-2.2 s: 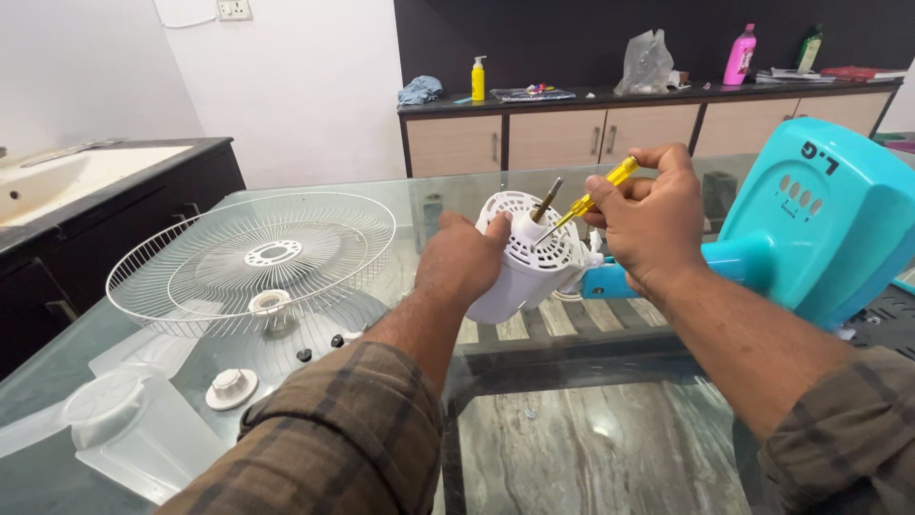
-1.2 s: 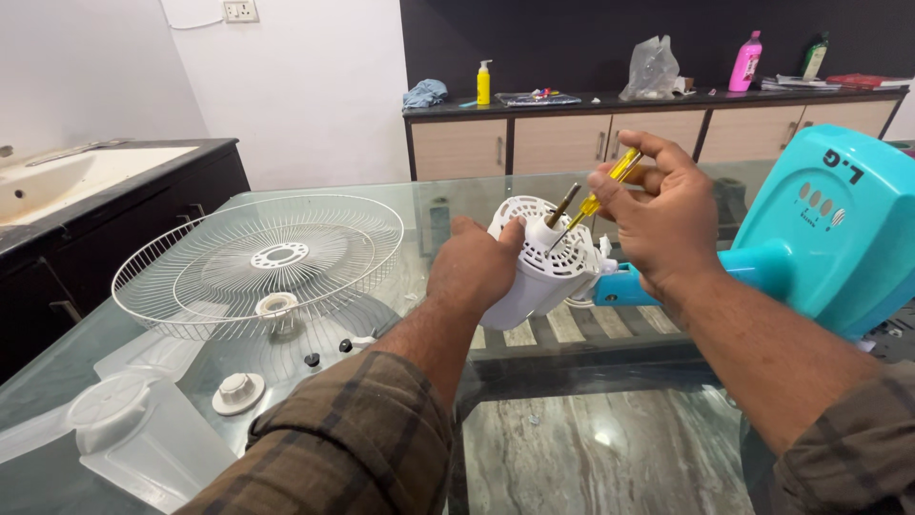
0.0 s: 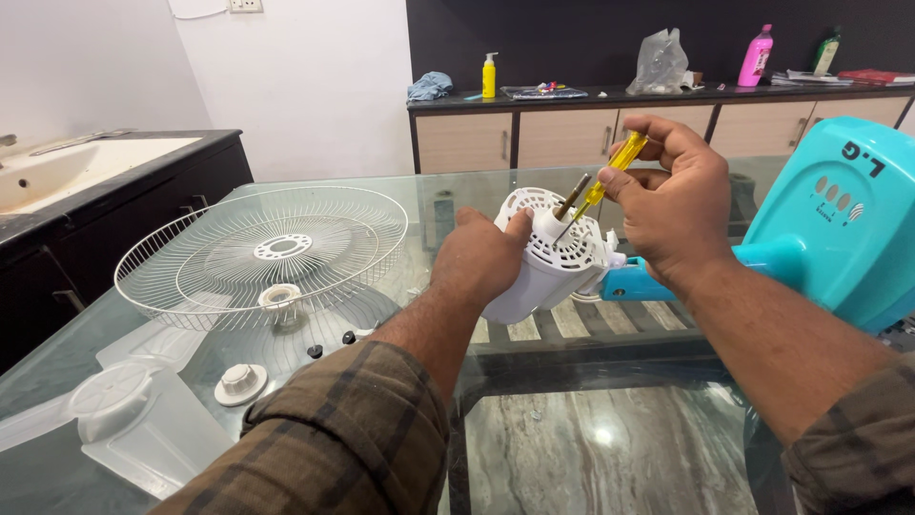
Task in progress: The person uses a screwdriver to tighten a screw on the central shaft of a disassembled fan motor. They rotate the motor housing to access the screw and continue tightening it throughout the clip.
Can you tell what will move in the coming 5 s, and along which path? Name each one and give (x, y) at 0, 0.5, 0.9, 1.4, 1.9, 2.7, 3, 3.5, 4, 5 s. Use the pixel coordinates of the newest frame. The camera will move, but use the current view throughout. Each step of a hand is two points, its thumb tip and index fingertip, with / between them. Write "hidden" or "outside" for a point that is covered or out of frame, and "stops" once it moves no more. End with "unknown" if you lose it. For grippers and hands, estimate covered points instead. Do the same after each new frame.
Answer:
yellow-handled screwdriver: (599, 187) (596, 186) (587, 186) (596, 186) (601, 188) (600, 190) (601, 188) (634, 190) (631, 189) (622, 186)
right hand: (603, 173)/(622, 125) (603, 159)/(615, 123) (591, 160)/(597, 124) (607, 166)/(624, 127) (609, 162)/(633, 128) (599, 169)/(630, 129) (610, 176)/(635, 126) (647, 175)/(674, 142) (645, 173)/(670, 136) (631, 170)/(651, 131)

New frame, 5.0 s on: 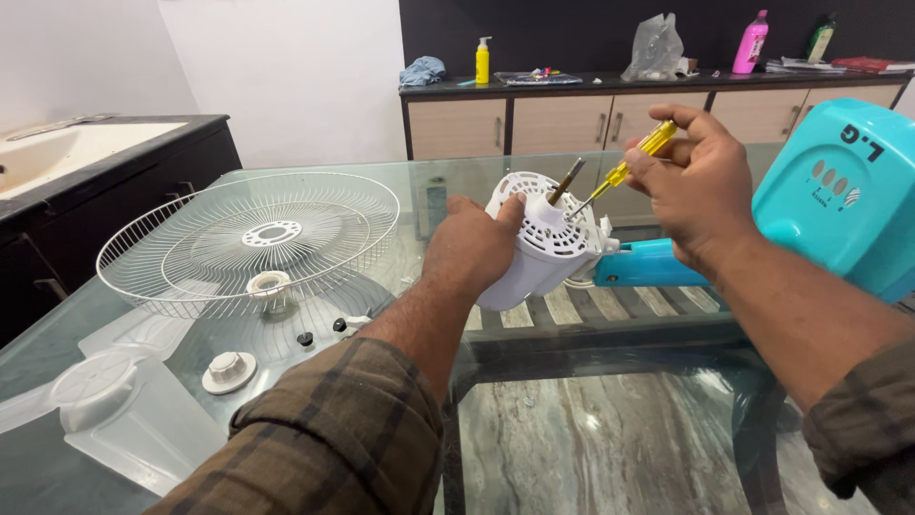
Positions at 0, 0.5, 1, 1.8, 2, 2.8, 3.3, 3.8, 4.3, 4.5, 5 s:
yellow-handled screwdriver: (620, 172) (618, 169) (618, 167) (612, 165) (611, 163) (618, 165) (606, 143) (603, 143) (598, 144) stops
right hand: (630, 154)/(651, 115) (628, 142)/(646, 100) (631, 131)/(639, 103) (615, 137)/(623, 98) (621, 136)/(628, 98) (642, 134)/(645, 97) (632, 112)/(644, 88) (624, 115)/(635, 92) (609, 115)/(625, 96) (611, 116)/(616, 87) (602, 119)/(614, 95)

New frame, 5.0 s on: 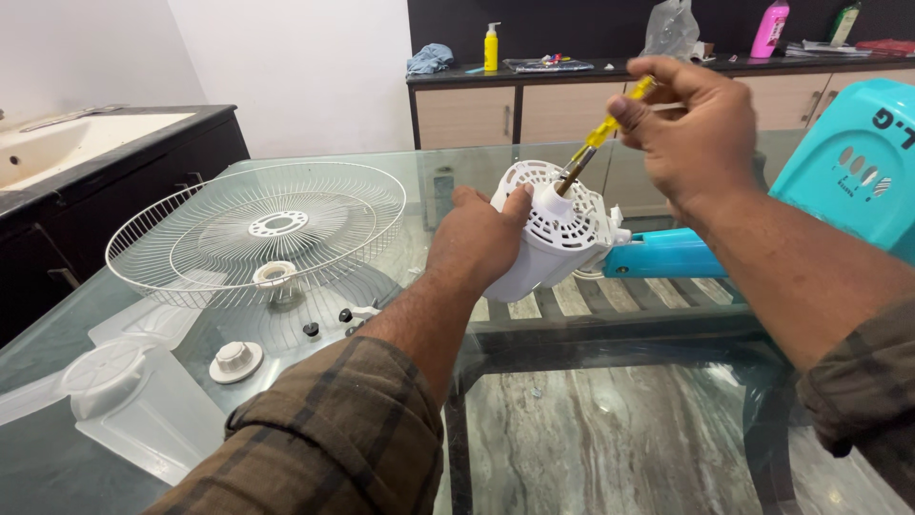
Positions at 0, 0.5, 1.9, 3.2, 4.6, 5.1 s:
right hand: (616, 102)/(629, 76) (628, 94)/(645, 61) (608, 77)/(621, 50) (614, 81)/(631, 51) (616, 87)/(643, 58) (593, 91)/(618, 59)

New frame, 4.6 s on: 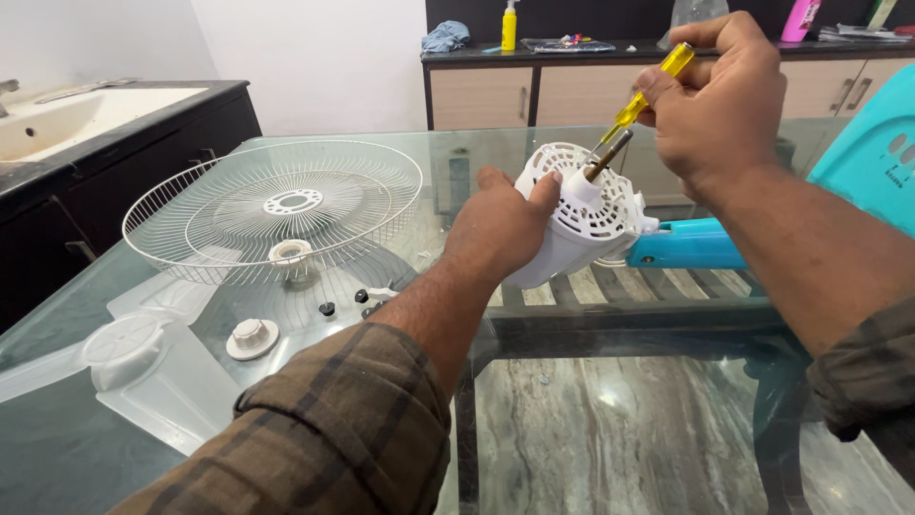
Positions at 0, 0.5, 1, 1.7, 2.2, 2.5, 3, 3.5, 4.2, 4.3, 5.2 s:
right hand: (645, 69)/(675, 39) (621, 73)/(650, 39) (622, 70)/(679, 38) (641, 71)/(661, 46) (637, 59)/(650, 30) (641, 65)/(643, 40) (631, 73)/(635, 48) (614, 66)/(654, 43) (627, 54)/(632, 21) (633, 53)/(638, 31) (635, 59)/(657, 31)

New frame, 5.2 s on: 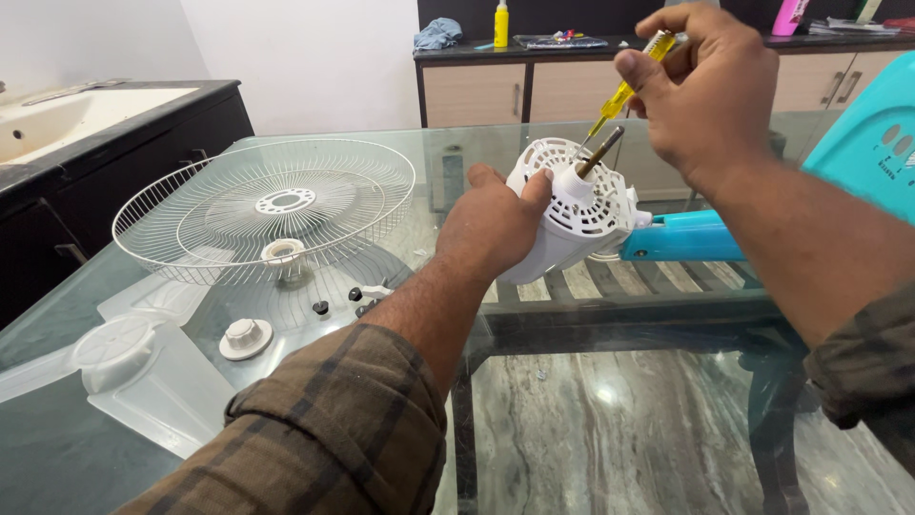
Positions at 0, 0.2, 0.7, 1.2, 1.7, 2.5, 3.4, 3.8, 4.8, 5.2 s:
yellow-handled screwdriver: (620, 97) (621, 97) (620, 100) (628, 105) (747, 85) (621, 198) (619, 205) (616, 204) (621, 212) (621, 215)
fan body with white motor housing and teal stand: (559, 212) (560, 211) (562, 212) (563, 212) (560, 213) (547, 213) (543, 219) (536, 219) (545, 220) (547, 221)
left hand: (541, 178)/(484, 185) (540, 177)/(484, 184) (543, 178)/(483, 185) (543, 177)/(484, 186) (543, 165)/(491, 189) (520, 199)/(484, 199) (521, 210)/(485, 204) (435, 224)/(460, 229) (526, 210)/(511, 171) (538, 221)/(526, 214)
right hand: (626, 54)/(648, 26) (634, 51)/(649, 29) (617, 50)/(661, 41) (622, 43)/(683, 48) (718, 69)/(729, 61) (591, 172)/(583, 184) (578, 184)/(589, 197) (574, 186)/(585, 199) (576, 196)/(588, 201) (575, 197)/(588, 201)

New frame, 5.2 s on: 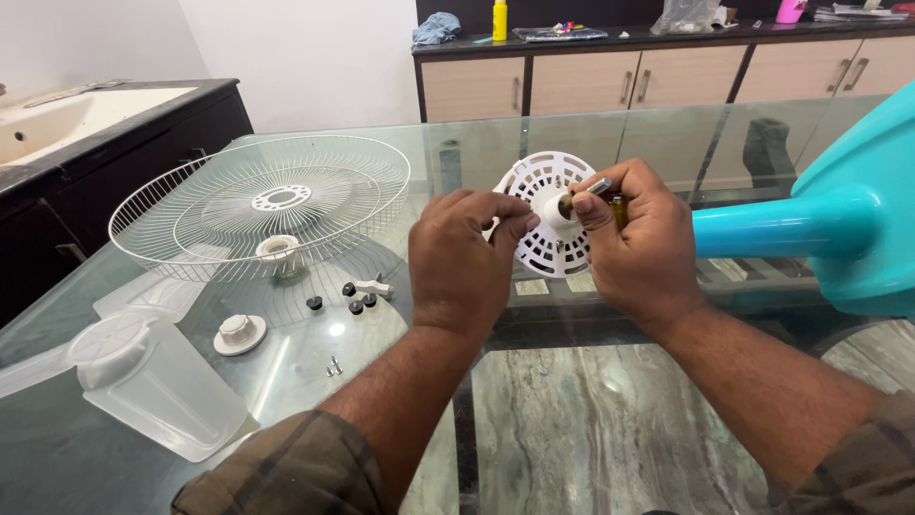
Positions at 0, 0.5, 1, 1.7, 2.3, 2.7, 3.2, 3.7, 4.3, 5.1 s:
left hand: (534, 217)/(522, 210) (519, 223)/(515, 192) (527, 215)/(497, 156) (529, 223)/(473, 171) (532, 217)/(456, 163) (531, 228)/(488, 165) (522, 220)/(517, 217) (525, 218)/(519, 211) (529, 214)/(525, 206) (525, 212)/(506, 213)

